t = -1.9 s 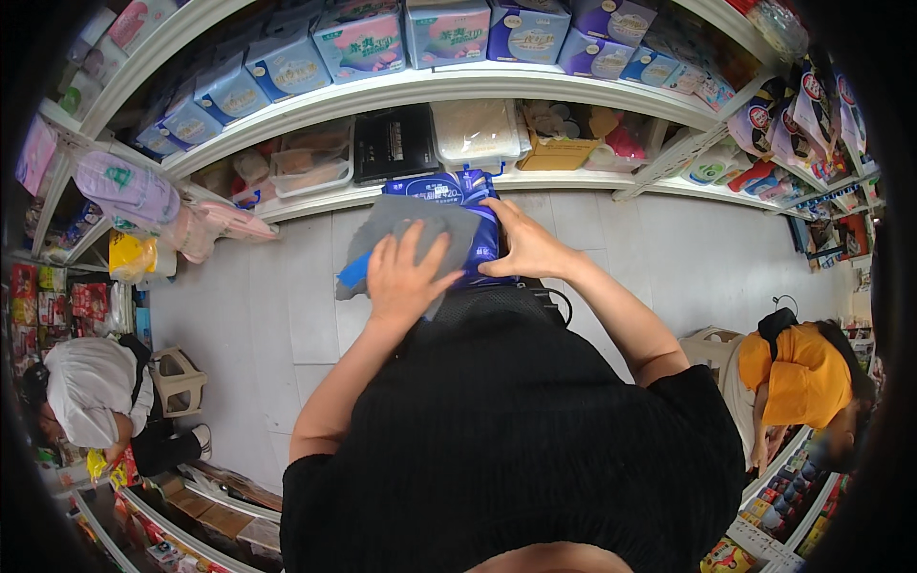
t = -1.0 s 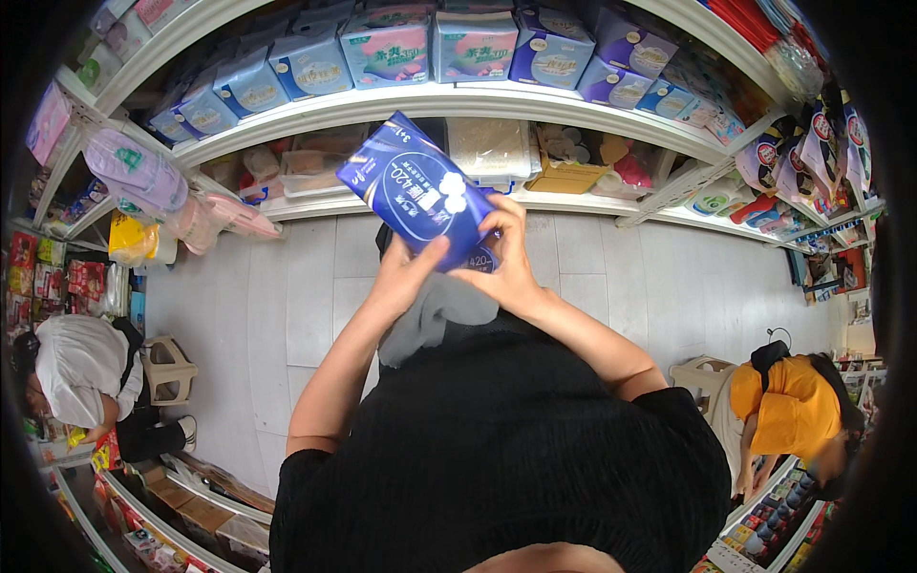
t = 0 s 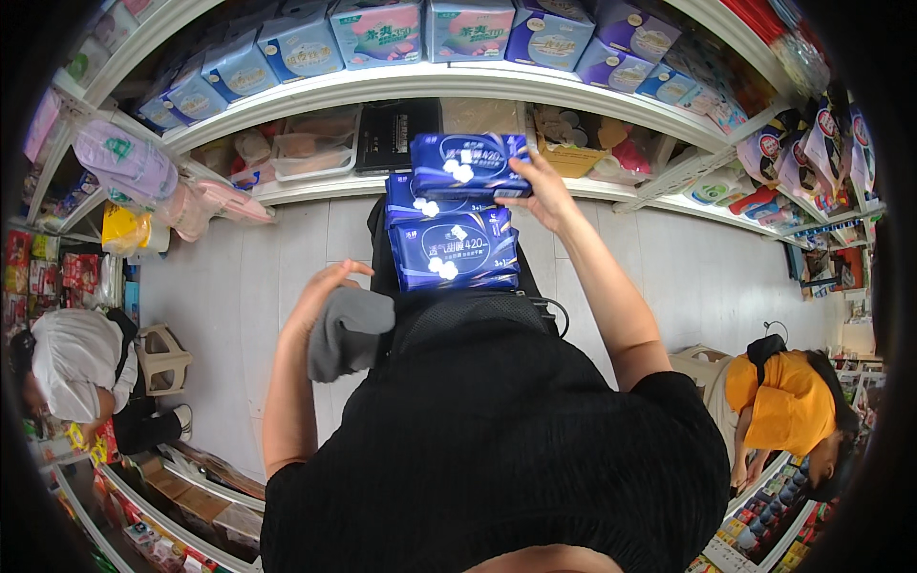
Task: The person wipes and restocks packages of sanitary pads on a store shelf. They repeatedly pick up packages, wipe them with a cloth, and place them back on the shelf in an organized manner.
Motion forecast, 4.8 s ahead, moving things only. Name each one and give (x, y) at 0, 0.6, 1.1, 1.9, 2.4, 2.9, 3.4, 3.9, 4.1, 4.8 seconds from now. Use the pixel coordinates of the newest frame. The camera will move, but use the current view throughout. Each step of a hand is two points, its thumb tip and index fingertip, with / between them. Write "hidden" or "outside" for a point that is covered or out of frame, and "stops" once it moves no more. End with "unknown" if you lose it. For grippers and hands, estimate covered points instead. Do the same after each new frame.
gray cleaning cloth: (348, 329) (396, 312) stops
dark blue sanitary pad pack: (470, 165) (449, 185) (450, 198) (468, 71) hidden hidden hidden hidden outside hidden
dark blue sanitary pad pack: (438, 201) (438, 201) (448, 218) (369, 52) hidden hidden hidden hidden outside hidden
left hand: (350, 259)/(368, 273) (380, 273)/(383, 276) (416, 210)/(399, 191) (432, 237)/(434, 222) (424, 237)/(428, 228) (423, 238)/(427, 228) (423, 238)/(427, 229) (420, 238)/(425, 231) (417, 239)/(422, 231) (422, 234)/(426, 227)
right hand: (512, 158)/(517, 147) (480, 180)/(488, 165) (486, 206)/(471, 190) (513, 101)/(471, 10) unknown

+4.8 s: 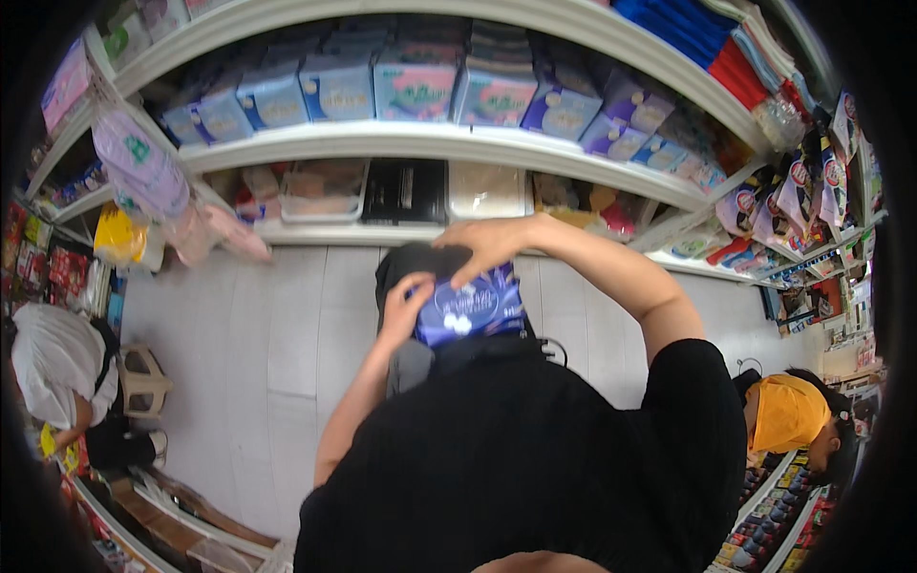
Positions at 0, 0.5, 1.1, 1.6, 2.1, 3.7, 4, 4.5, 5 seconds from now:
stack of dark blue sanitary pad packs: (470, 305) (464, 312) outside outside outside outside outside stops
left hand: (427, 289)/(429, 282) (403, 278)/(415, 272) (411, 284)/(416, 278) (408, 285)/(415, 280) (411, 286)/(418, 281) (407, 290)/(412, 284) stops
right hand: (457, 285)/(436, 244) (474, 320)/(446, 296) unknown

